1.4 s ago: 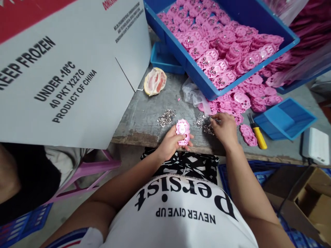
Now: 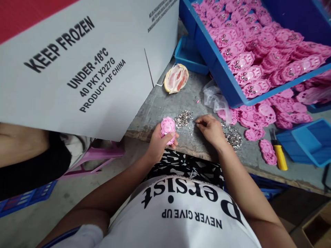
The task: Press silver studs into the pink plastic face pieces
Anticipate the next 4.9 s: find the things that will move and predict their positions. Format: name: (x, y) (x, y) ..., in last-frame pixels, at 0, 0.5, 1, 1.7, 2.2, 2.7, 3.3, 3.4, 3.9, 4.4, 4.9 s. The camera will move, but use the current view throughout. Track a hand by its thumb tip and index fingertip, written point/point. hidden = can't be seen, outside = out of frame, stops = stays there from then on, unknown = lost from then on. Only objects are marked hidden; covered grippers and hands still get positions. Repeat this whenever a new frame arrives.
pink plastic face piece: (168, 130) (169, 130) (183, 129) (192, 132) (194, 132) (201, 138) (203, 140) (203, 139) (202, 136) (213, 98) (301, 21)
left hand: (177, 132)/(171, 127) (177, 133)/(172, 129) (197, 137)/(186, 128) (204, 143)/(195, 130) (204, 144)/(197, 131) (205, 147)/(206, 130) (206, 147)/(208, 131) (207, 149)/(207, 131) (210, 143)/(205, 131) (222, 101)/(218, 91) (298, 31)/(306, 12)
right hand: (199, 125)/(196, 124) (191, 126)/(189, 130) (196, 135)/(195, 138) (202, 140)/(199, 141) (203, 141)/(203, 144) (209, 139)/(209, 143) (209, 141)/(209, 146) (209, 141)/(209, 146) (210, 137)/(206, 138) (242, 148)/(236, 149) (238, 151)/(234, 149)

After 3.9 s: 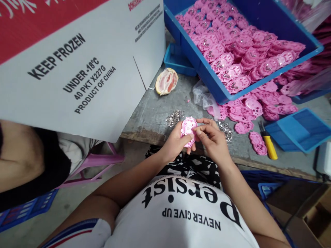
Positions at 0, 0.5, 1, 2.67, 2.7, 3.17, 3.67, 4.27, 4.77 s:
pink plastic face piece: (189, 131) (195, 95) (264, 25) hidden hidden hidden hidden hidden hidden
pink plastic face piece: (244, 127) (244, 127) (244, 127) (242, 129) (241, 128) (256, 127) (179, 134) (170, 134) (182, 128)
left hand: (197, 136)/(193, 126) (202, 97)/(199, 89) (263, 33)/(267, 18) unknown
right hand: (197, 131)/(193, 133) (229, 140)/(224, 142) (228, 144)/(223, 142) (235, 132)/(244, 130) (235, 132)/(244, 130) (260, 125)/(261, 128) (190, 128)/(191, 133) (189, 130)/(188, 129) (197, 129)/(198, 131)

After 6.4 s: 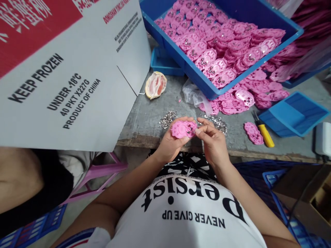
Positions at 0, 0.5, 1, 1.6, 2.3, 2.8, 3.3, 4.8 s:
pink plastic face piece: (184, 130) (187, 132) (187, 132) (181, 131) (187, 134) (186, 135) (193, 133) (192, 136)
left hand: (192, 139)/(186, 120) (197, 143)/(190, 124) (195, 141)/(190, 122) (186, 136)/(182, 124) (192, 139)/(189, 130) (191, 138)/(189, 130) (203, 140)/(197, 131) (192, 125)/(197, 127)
right hand: (195, 130)/(197, 134) (194, 133)/(196, 138) (192, 134)/(196, 136) (240, 134)/(242, 136) (229, 135)/(227, 135) (233, 135)/(229, 134) (214, 137)/(216, 139) (197, 138)/(197, 143)

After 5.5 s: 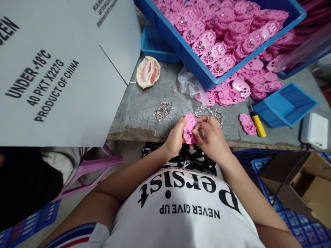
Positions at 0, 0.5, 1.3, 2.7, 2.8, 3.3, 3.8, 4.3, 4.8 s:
pink plastic face piece: (190, 129) (181, 128) (161, 127) (176, 123) (178, 124) (181, 128) (182, 128) (180, 127) (162, 128)
left hand: (189, 117)/(194, 121) (189, 135)/(186, 123) (169, 131)/(166, 122) (186, 125)/(180, 118) (182, 121)/(182, 116) (178, 114)/(188, 127) (180, 114)/(188, 125) (188, 132)/(184, 121) (167, 133)/(166, 123)
right hand: (194, 130)/(195, 134) (193, 121)/(193, 123) (177, 117)/(177, 119) (187, 124)/(188, 129) (187, 123)/(189, 128) (186, 129)/(189, 133) (186, 130)/(188, 133) (184, 127)/(184, 130) (182, 111)/(180, 111)

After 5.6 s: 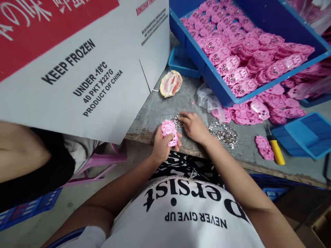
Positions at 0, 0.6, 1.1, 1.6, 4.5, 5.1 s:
pink plastic face piece: (170, 132) (173, 132) (173, 132) (179, 131) stops
left hand: (177, 134)/(172, 128) (180, 134)/(174, 128) (180, 135)/(175, 128) (188, 135)/(182, 128) (179, 131)/(183, 127) (181, 130)/(184, 127)
right hand: (186, 124)/(178, 119) (202, 130)/(199, 130) (203, 128)/(202, 130) (202, 130)/(202, 133) unknown

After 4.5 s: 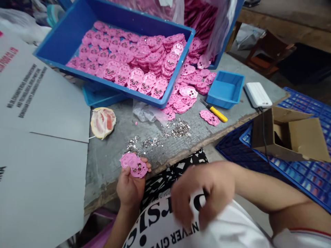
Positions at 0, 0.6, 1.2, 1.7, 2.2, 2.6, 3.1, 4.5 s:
pink plastic face piece: (134, 165) (134, 165) (134, 164) (134, 165) (135, 165) (138, 161) (159, 157) (156, 160)
left hand: (130, 165)/(135, 156) (130, 165)/(135, 156) (132, 164)/(136, 156) (132, 165)/(136, 156) (132, 165)/(137, 157) (137, 160)/(141, 153) (165, 156)/(163, 150) (160, 159)/(160, 153)

